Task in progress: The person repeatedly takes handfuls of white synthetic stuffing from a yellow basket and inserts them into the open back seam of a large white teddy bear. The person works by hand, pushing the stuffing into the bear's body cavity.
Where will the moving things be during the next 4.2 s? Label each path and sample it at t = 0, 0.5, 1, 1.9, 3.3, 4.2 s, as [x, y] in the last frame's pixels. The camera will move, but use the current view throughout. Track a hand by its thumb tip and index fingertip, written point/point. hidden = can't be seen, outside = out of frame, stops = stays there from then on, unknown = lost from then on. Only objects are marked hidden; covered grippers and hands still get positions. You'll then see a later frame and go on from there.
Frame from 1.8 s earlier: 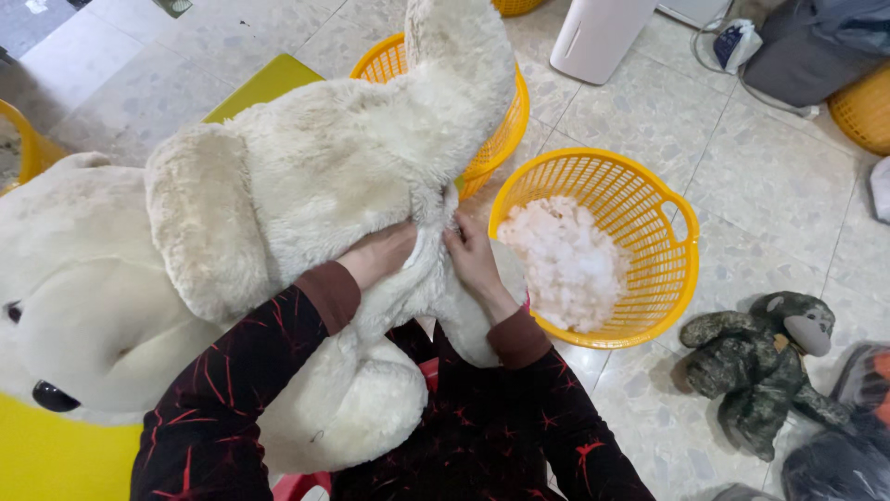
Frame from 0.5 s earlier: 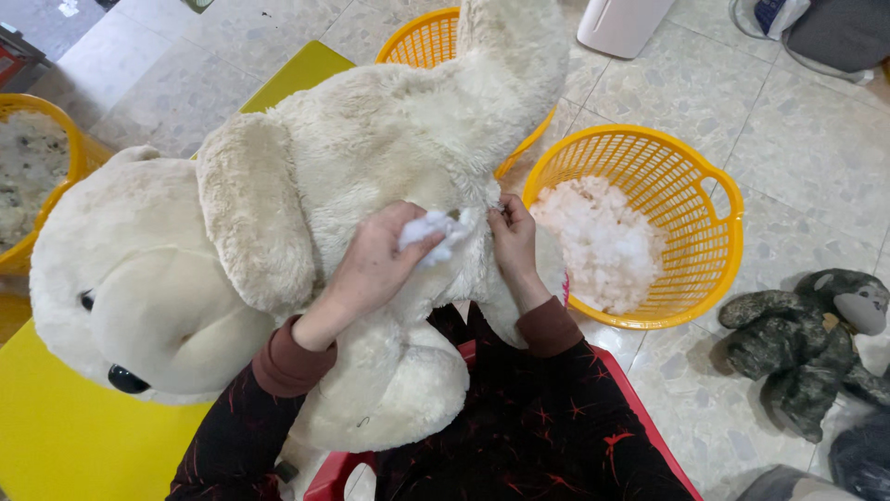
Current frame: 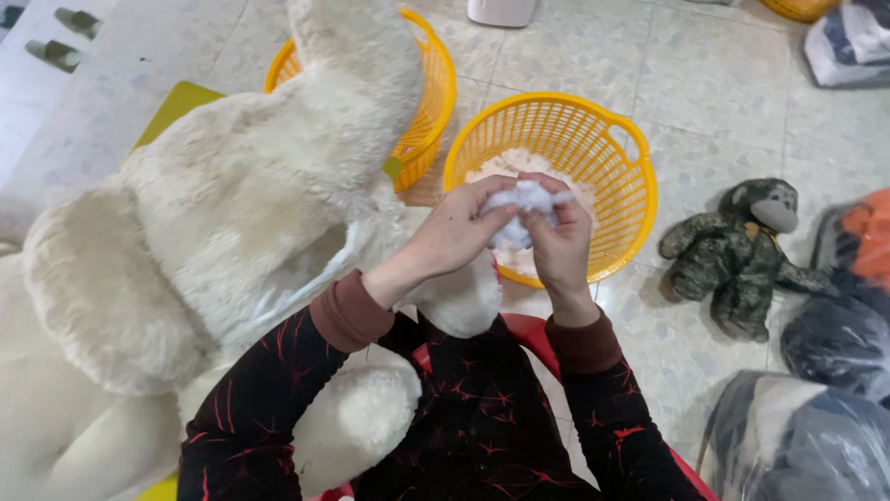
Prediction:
large white teddy bear: [188, 257] [188, 257] [188, 257] [184, 283] [212, 273] [200, 255]
handful of white stuffing: [520, 209] [540, 188] [535, 170] hidden hidden hidden
left hand: [515, 208]/[520, 191] [524, 155]/[531, 163] [535, 159]/[529, 169] [339, 248]/[339, 234] [333, 244]/[331, 227] [450, 183]/[450, 168]
right hand: [525, 207]/[525, 174] [633, 185]/[663, 165] [662, 204]/[666, 196] [395, 272]/[400, 217] [386, 272]/[390, 225] [552, 224]/[559, 164]

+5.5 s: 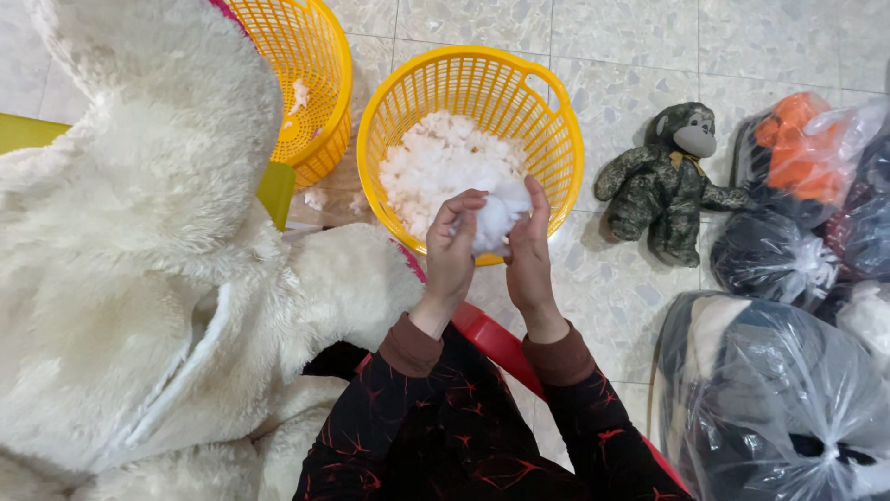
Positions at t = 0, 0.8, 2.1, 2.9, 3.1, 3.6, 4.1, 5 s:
large white teddy bear: [76, 320] [76, 320] [106, 353] [125, 334] [126, 326] [65, 343] stops
handful of white stuffing: [492, 218] [463, 218] hidden hidden hidden hidden hidden hidden
handful of white stuffing: hidden hidden hidden [207, 303] [158, 345] [182, 335] [223, 299] [424, 214]
left hand: [470, 215]/[481, 208] [446, 212]/[444, 196] [212, 316]/[213, 290] [207, 345]/[211, 337] [141, 370]/[135, 354] [170, 383]/[167, 345] [96, 364]/[77, 318] [414, 223]/[399, 193]
right hand: [522, 218]/[532, 180] [528, 189]/[552, 151] [293, 250]/[285, 202] [278, 220]/[274, 221] [270, 225]/[266, 213] [197, 353]/[170, 286] [230, 323]/[251, 271] [495, 219]/[497, 165]

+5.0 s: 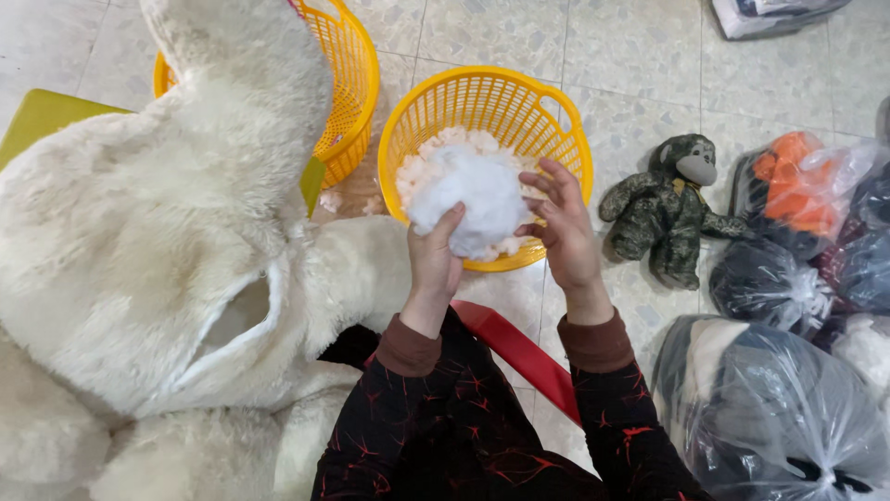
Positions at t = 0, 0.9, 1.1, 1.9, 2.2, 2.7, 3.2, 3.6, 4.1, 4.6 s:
handful of white stuffing: [470, 202] [422, 197] [447, 199] [531, 232] [551, 217] [552, 235] [572, 221] [572, 230] [526, 224] [588, 170]
left hand: [461, 209]/[446, 182] [422, 197]/[408, 182] [436, 202]/[436, 185] [505, 204]/[520, 189] [487, 150]/[490, 128] [551, 203]/[558, 189] [520, 168]/[544, 145] [530, 192]/[508, 146] [498, 226]/[500, 212] [473, 197]/[484, 205]
right hand: [539, 209]/[543, 161] [590, 168]/[598, 150] [557, 184]/[573, 151] [540, 226]/[535, 206] [552, 224]/[555, 209] [551, 230]/[553, 215] [577, 234]/[579, 221] [573, 232]/[581, 211] [576, 191]/[569, 195] [610, 164]/[639, 154]

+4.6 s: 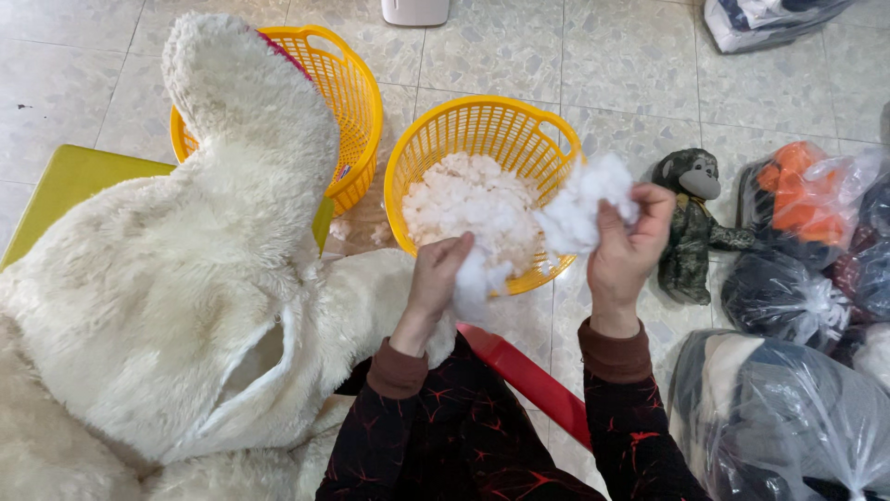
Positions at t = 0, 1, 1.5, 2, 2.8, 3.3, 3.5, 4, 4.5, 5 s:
large white teddy bear: [132, 341] [132, 341] [132, 341] [132, 341] [132, 341] [132, 341] [132, 341] [65, 423] [139, 396] [145, 392]
handful of white stuffing: [581, 209] [506, 242] [493, 261] [503, 235] [539, 238] [530, 238] [464, 170] hidden hidden hidden
left hand: [470, 238]/[482, 244] [496, 217]/[489, 204] [500, 253]/[498, 242] [489, 233]/[481, 229] [504, 231]/[508, 220] [523, 240]/[517, 215] [471, 189]/[467, 166] [235, 353]/[242, 345] [274, 286]/[267, 277] [285, 280]/[275, 258]
right hand: [602, 203]/[630, 194] [520, 268]/[528, 222] [597, 183]/[593, 169] [518, 249]/[517, 238] [563, 244]/[567, 233] [553, 242]/[553, 224] [637, 222]/[642, 212] [401, 289]/[397, 254] [318, 271]/[304, 268] [342, 245]/[328, 233]

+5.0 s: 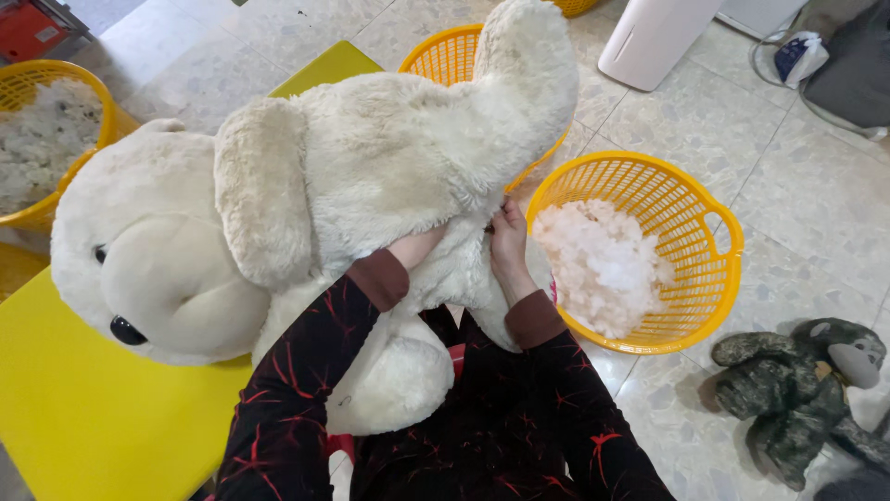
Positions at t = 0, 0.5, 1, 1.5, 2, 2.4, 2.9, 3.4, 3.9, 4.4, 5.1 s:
large white teddy bear: [327, 230] [333, 226] [328, 230] [331, 231] [323, 221] [359, 178] stops
handful of white stuffing: hidden hidden hidden [459, 246] [446, 218] [507, 188] [661, 284] [648, 290] [605, 282] [623, 300] [620, 276]
left hand: [443, 210]/[445, 189] [437, 238]/[444, 213] [437, 223]/[440, 195] [430, 225]/[435, 199] [425, 236]/[418, 227] [492, 198]/[508, 185] [651, 274]/[672, 255] [638, 289]/[650, 284] [617, 279]/[616, 272] [628, 304]/[631, 294] [623, 276]/[625, 268]
right hand: [492, 209]/[488, 194] [487, 217]/[483, 202] [501, 207]/[497, 203] [463, 218]/[468, 193] [471, 208]/[475, 189] [586, 233]/[571, 182] [692, 288]/[709, 268] [700, 290]/[705, 282] [704, 271]/[747, 251] [677, 281]/[683, 269] [703, 256]/[685, 251]

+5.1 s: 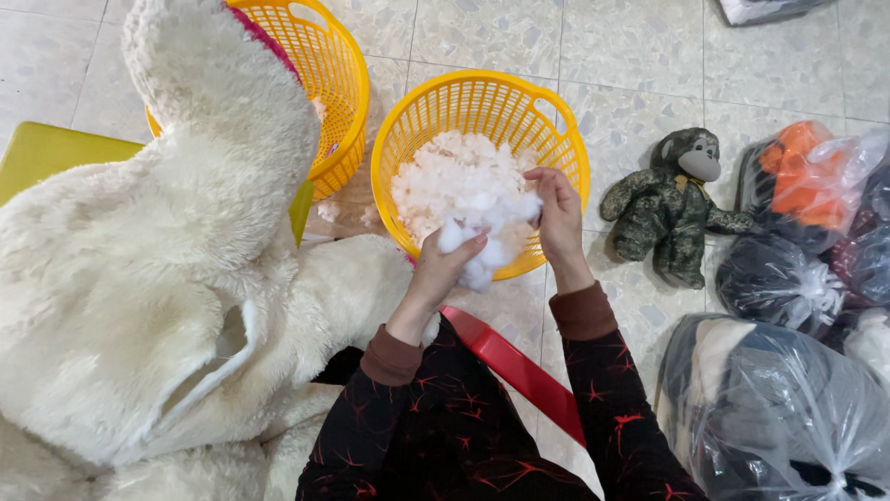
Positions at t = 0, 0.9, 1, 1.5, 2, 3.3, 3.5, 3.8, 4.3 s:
handful of white stuffing: [484, 234] [489, 255] [485, 251] [536, 209] [572, 211] [576, 242] [570, 227] [585, 195] hidden
left hand: [481, 237]/[483, 226] [499, 245]/[489, 228] [493, 242]/[485, 230] [524, 215]/[533, 182] [492, 177]/[470, 134] [529, 169]/[517, 169] [559, 204]/[551, 199] [521, 180]/[513, 177] [494, 227]/[467, 170]
right hand: [544, 175]/[528, 178] [517, 195]/[526, 180] [525, 183]/[554, 148] [532, 219]/[535, 202] [578, 224]/[575, 217] [572, 242]/[570, 231] [562, 242]/[571, 204] [587, 202]/[588, 187] [551, 176]/[601, 140]

